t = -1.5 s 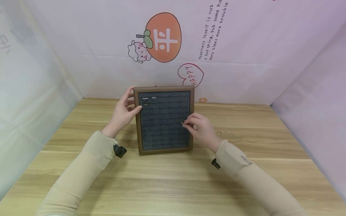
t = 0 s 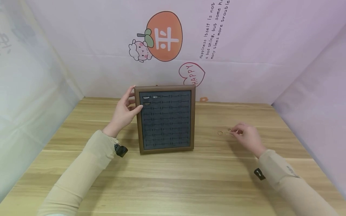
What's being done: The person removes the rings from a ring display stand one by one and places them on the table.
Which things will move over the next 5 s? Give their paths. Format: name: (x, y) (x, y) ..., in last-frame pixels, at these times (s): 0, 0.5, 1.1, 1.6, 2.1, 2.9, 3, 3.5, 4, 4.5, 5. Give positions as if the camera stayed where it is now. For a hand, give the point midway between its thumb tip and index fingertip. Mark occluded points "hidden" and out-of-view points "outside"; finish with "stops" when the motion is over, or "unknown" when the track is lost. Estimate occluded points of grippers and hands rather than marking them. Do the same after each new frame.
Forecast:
dark metal ring: (230, 131) (240, 131) (238, 134) stops
right hand: (234, 133) (244, 133) (243, 136) (242, 137) (245, 134) (247, 120) (245, 119) (231, 112) (207, 105) (187, 102) (168, 100)

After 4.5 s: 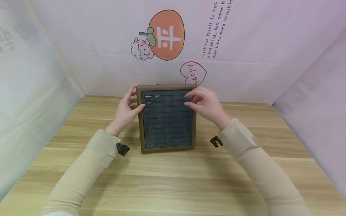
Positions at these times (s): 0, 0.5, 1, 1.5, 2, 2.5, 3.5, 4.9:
thin silver ring: (157, 95) (157, 95) (157, 95) (157, 97) (157, 97) (158, 98) (173, 113) (235, 123)
right hand: (189, 101) (169, 99) (160, 98) (160, 98) (160, 99) (161, 100) (178, 116) (239, 126)

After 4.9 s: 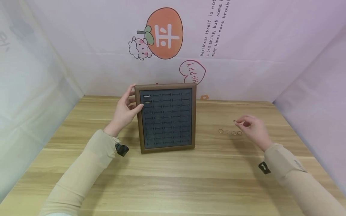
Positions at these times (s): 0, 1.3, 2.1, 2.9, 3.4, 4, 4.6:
thin silver ring: (235, 122) (246, 132) stops
right hand: (239, 124) (249, 134) (250, 132) (247, 113) (228, 106) (198, 104) (171, 105)

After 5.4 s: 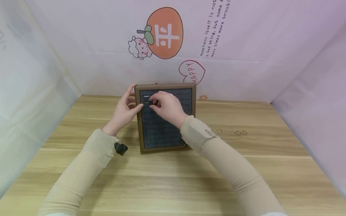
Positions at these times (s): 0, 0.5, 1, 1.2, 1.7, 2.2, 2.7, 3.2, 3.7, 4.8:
thin bronze ring: (147, 103) (147, 103) (148, 103) (148, 103) (148, 103) (149, 103) (150, 104) (159, 109) (173, 118) (213, 129)
right hand: (153, 104) (152, 104) (152, 104) (153, 105) (153, 105) (154, 105) (155, 106) (163, 113) (178, 122) (217, 133)

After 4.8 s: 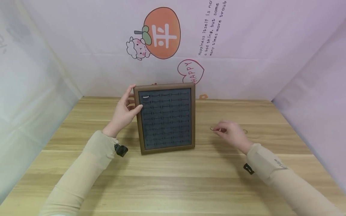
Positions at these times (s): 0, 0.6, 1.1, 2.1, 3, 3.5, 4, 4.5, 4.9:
thin bronze ring: (212, 128) (220, 134) (222, 136) stops
right hand: (217, 132) (226, 136) (227, 138) (227, 134) (212, 123) (188, 114) (173, 107) (160, 102) (153, 99)

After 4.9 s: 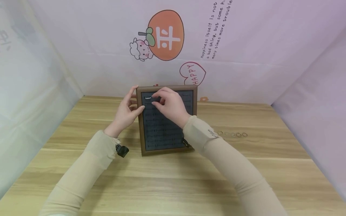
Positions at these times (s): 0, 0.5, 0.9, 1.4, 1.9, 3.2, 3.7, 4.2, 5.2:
wide silver ring: (148, 98) (148, 98) (148, 98) (148, 98) (148, 99) (164, 111) (174, 119) (189, 124) (224, 132)
right hand: (155, 100) (152, 100) (152, 99) (152, 99) (153, 100) (169, 114) (179, 123) (194, 127) (228, 135)

